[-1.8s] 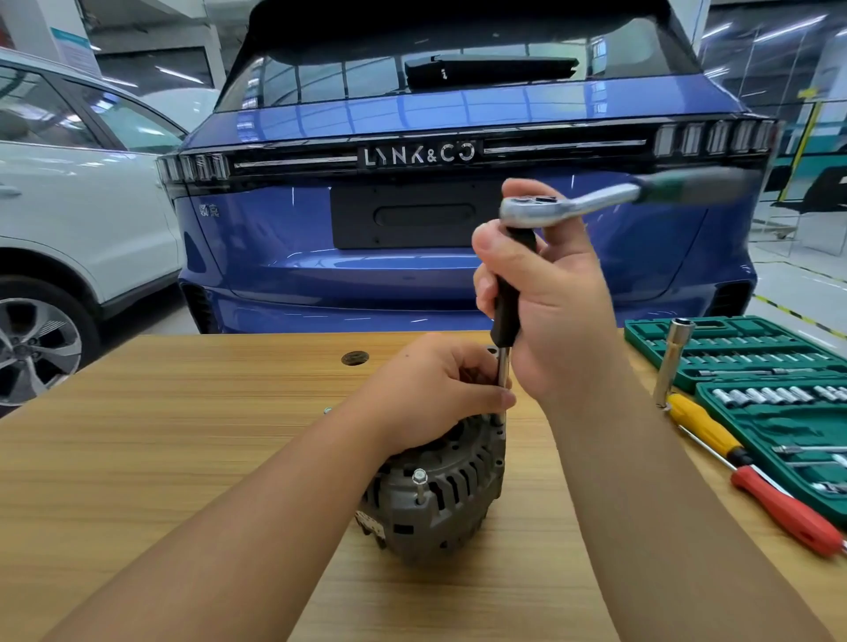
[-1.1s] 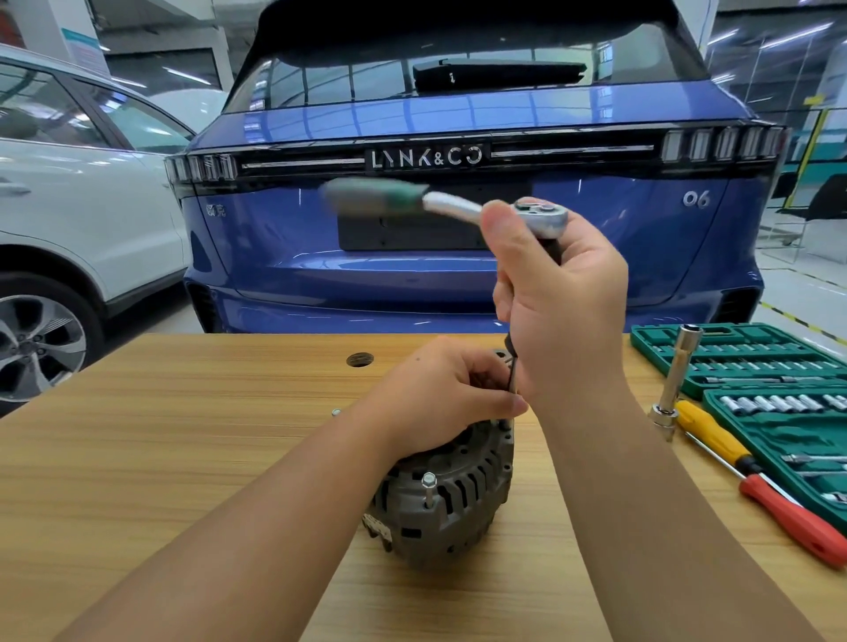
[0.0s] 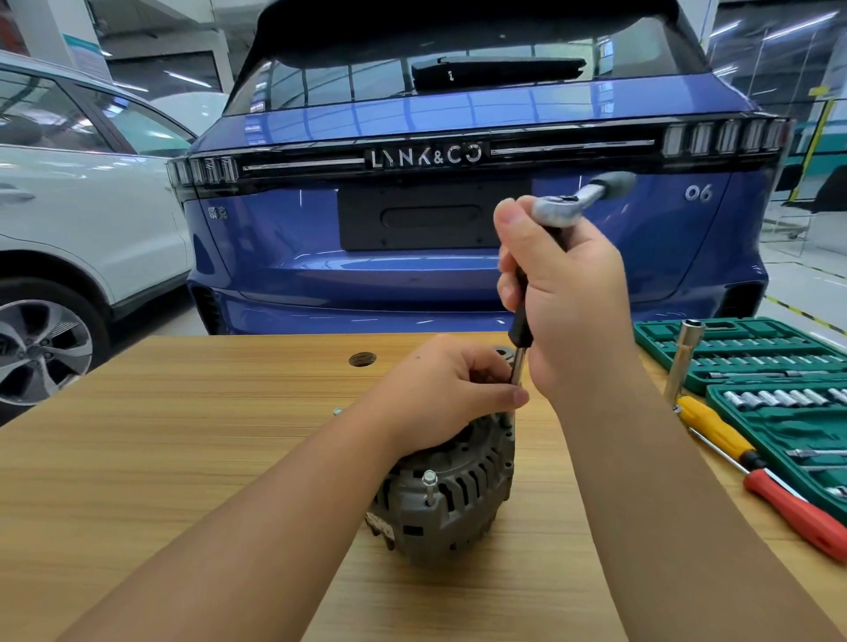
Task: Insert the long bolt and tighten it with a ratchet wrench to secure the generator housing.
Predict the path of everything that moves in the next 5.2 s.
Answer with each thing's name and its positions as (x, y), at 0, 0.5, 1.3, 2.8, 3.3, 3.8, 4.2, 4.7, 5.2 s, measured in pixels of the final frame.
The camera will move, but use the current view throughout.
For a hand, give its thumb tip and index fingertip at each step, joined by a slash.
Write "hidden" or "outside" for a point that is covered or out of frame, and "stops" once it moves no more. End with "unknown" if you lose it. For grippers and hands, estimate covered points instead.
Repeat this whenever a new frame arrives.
ratchet wrench with green-grey handle and socket extension: (569, 206) (533, 228) (533, 230) (485, 217) (552, 226) (546, 228) (589, 220) (522, 231) (579, 217)
right hand: (501, 214)/(503, 231) (500, 238)/(501, 176) (469, 236)/(490, 177) (480, 212)/(478, 230) (475, 228)/(501, 162) (550, 179)/(493, 188) (496, 222)/(519, 170) (538, 212)/(488, 180) (489, 225)/(507, 172)

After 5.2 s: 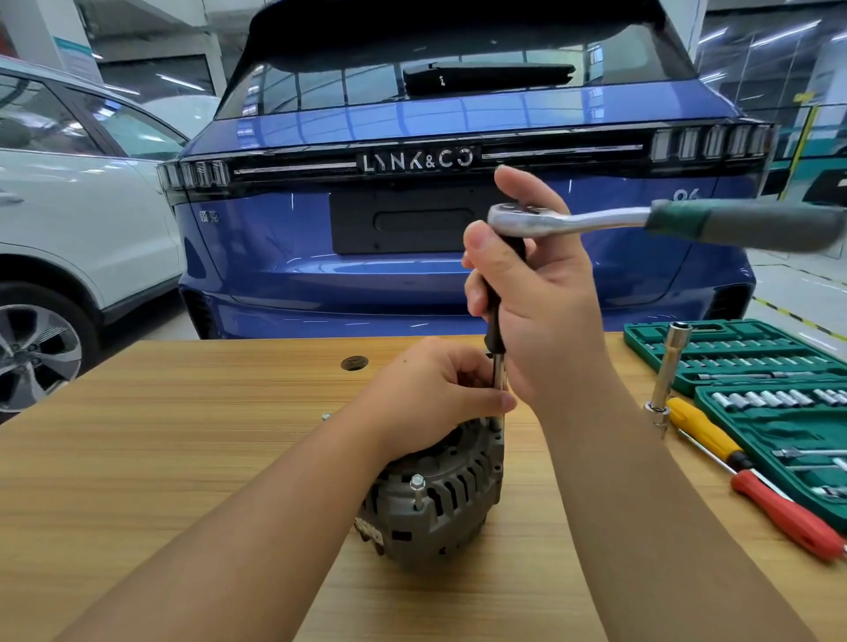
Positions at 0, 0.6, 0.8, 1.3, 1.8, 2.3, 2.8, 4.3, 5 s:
ratchet wrench with green-grey handle and socket extension: (562, 222) (507, 230) (537, 210) (542, 229) (538, 210) (512, 228) (498, 214) (590, 210) (588, 198)
left hand: (514, 394)/(510, 395) (514, 395)/(505, 398) (518, 395)/(512, 399) (513, 393)/(509, 396) (517, 396)/(513, 399) (513, 394)/(511, 395) (518, 398)/(509, 399) (466, 355)/(477, 385) (423, 340)/(438, 358)
right hand: (474, 230)/(491, 178) (514, 204)/(480, 195) (491, 213)/(491, 238) (492, 244)/(497, 175) (497, 207)/(501, 234) (478, 250)/(478, 184) (469, 217)/(470, 241) (501, 198)/(530, 138) (475, 192)/(487, 141)

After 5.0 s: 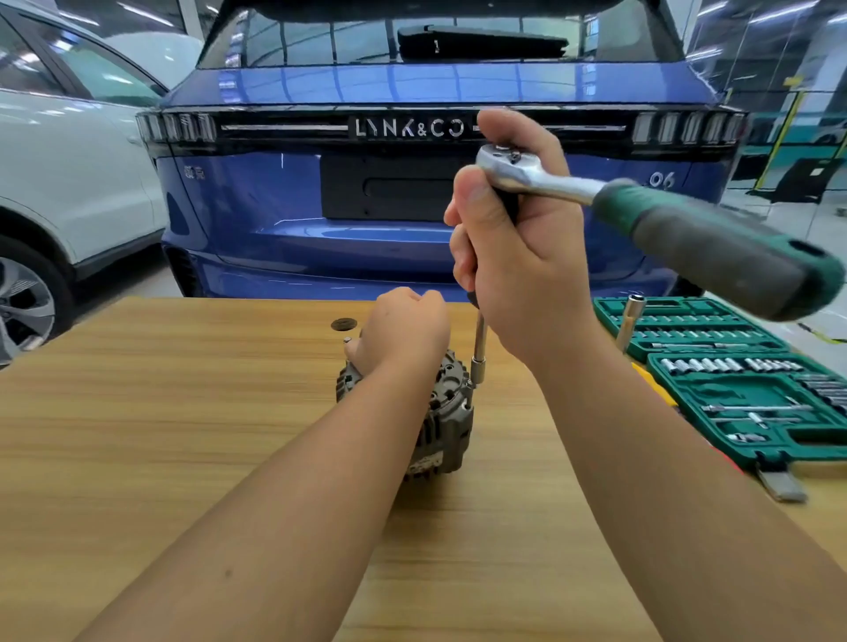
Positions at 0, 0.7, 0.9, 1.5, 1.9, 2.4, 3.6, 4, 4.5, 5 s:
ratchet wrench with green-grey handle and socket extension: (556, 185) (571, 178) (571, 165) (500, 166) (507, 174) (422, 152) (420, 159) (486, 172) (484, 182) (463, 183)
left hand: (412, 301)/(425, 317) (451, 306)/(454, 316) (462, 334)/(491, 343) (490, 332)/(486, 365) (488, 335)/(490, 368) (494, 345)/(494, 364) (489, 341)/(490, 366) (496, 346)/(495, 370) (493, 346)/(496, 367) (488, 333)/(491, 362)
right hand: (466, 174)/(478, 132) (503, 149)/(456, 184) (504, 147)/(454, 192) (492, 158)/(467, 173) (463, 147)/(445, 133) (438, 144)/(485, 187) (428, 148)/(461, 189) (468, 167)/(453, 181) (488, 177)/(458, 148) (469, 186)/(451, 195)

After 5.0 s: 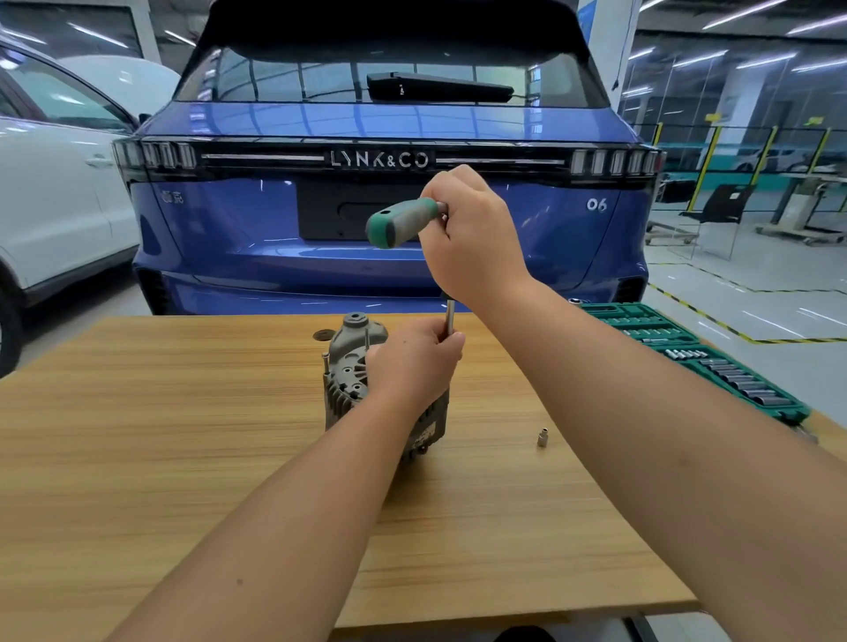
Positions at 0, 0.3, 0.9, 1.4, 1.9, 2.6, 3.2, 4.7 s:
ratchet wrench with green-grey handle and socket extension: (434, 212) (410, 201) (460, 198) (489, 202) (419, 202) (410, 227) (335, 231) (361, 215)
grey metal generator (alternator): (384, 394) (392, 416) (391, 418) (390, 418) (379, 439) (357, 485) (357, 472) (362, 470)
left hand: (456, 328)/(460, 352) (448, 326)/(440, 342) (463, 338)/(453, 351) (457, 332)/(454, 352) (453, 347)/(446, 372) (450, 388)/(429, 415) (443, 382)/(425, 408) (444, 375)/(436, 403)
right hand: (438, 214)/(425, 221) (410, 203)/(407, 214) (444, 192)/(433, 196) (458, 175)/(438, 174) (420, 199)/(417, 205) (384, 208)/(376, 215) (327, 227)/(338, 214) (366, 208)/(378, 238)

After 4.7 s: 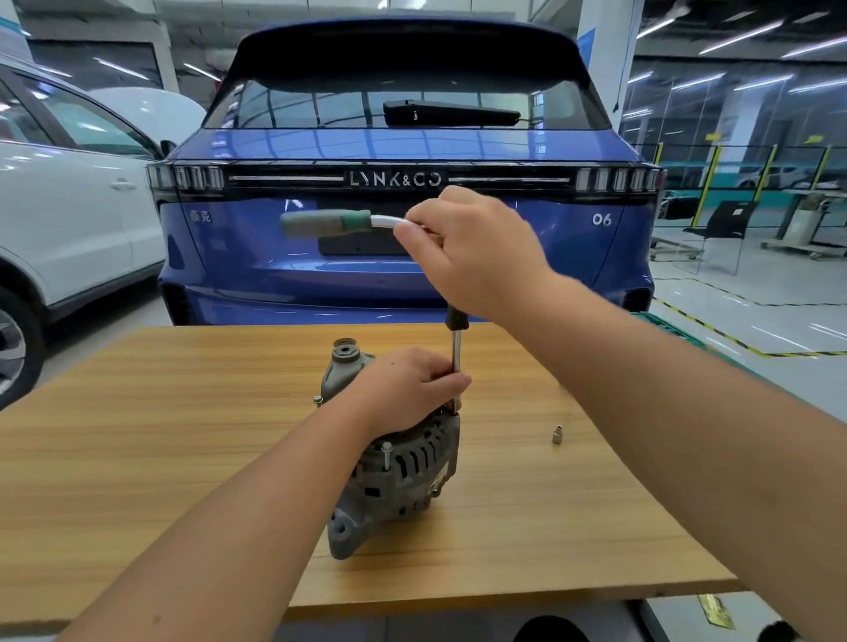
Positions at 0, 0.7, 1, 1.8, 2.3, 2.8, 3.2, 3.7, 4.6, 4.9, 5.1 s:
ratchet wrench with green-grey handle and socket extension: (400, 224) (443, 235) (406, 231) (495, 236) (404, 230) (472, 229) (411, 233) (404, 225) (415, 234) (408, 230) (423, 218)
right hand: (405, 217)/(413, 244) (450, 231)/(427, 214) (408, 231)/(398, 203) (478, 216)/(455, 190) (405, 228)/(411, 252) (456, 212)/(443, 222) (423, 237)/(414, 223) (406, 223)/(419, 250) (408, 244)/(419, 234) (413, 229)/(405, 223) (431, 219)/(455, 244)

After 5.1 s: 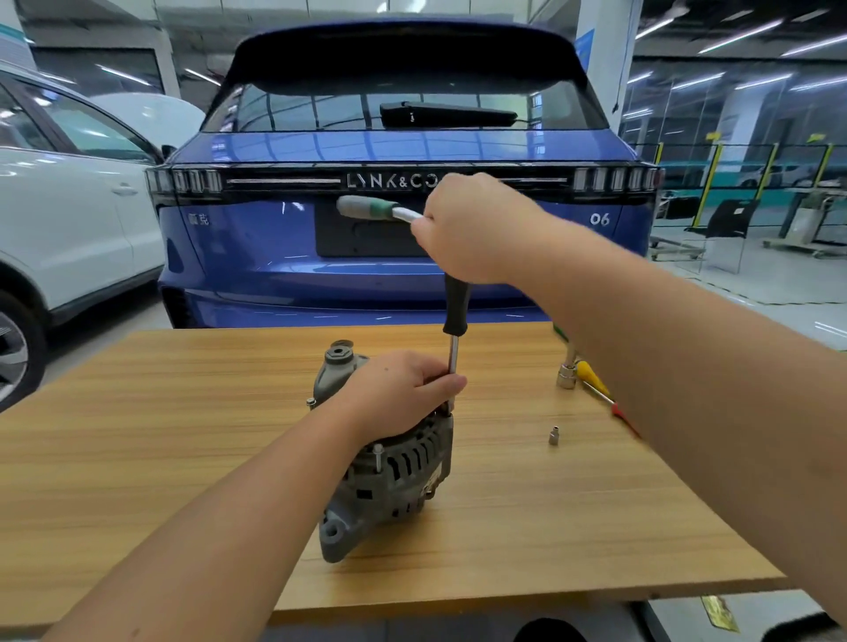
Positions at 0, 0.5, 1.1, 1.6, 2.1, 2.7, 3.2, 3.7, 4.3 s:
ratchet wrench with green-grey handle and socket extension: (413, 217) (465, 237) (409, 219) (465, 228) (413, 236) (428, 226) (392, 238) (404, 224) (443, 232)
right hand: (421, 218)/(445, 243) (453, 220)/(436, 212) (413, 217)/(446, 251) (454, 203)/(449, 206) (397, 239)/(405, 236) (425, 228)/(420, 236) (416, 236)/(409, 228) (404, 216)/(435, 246) (424, 210)/(415, 226)

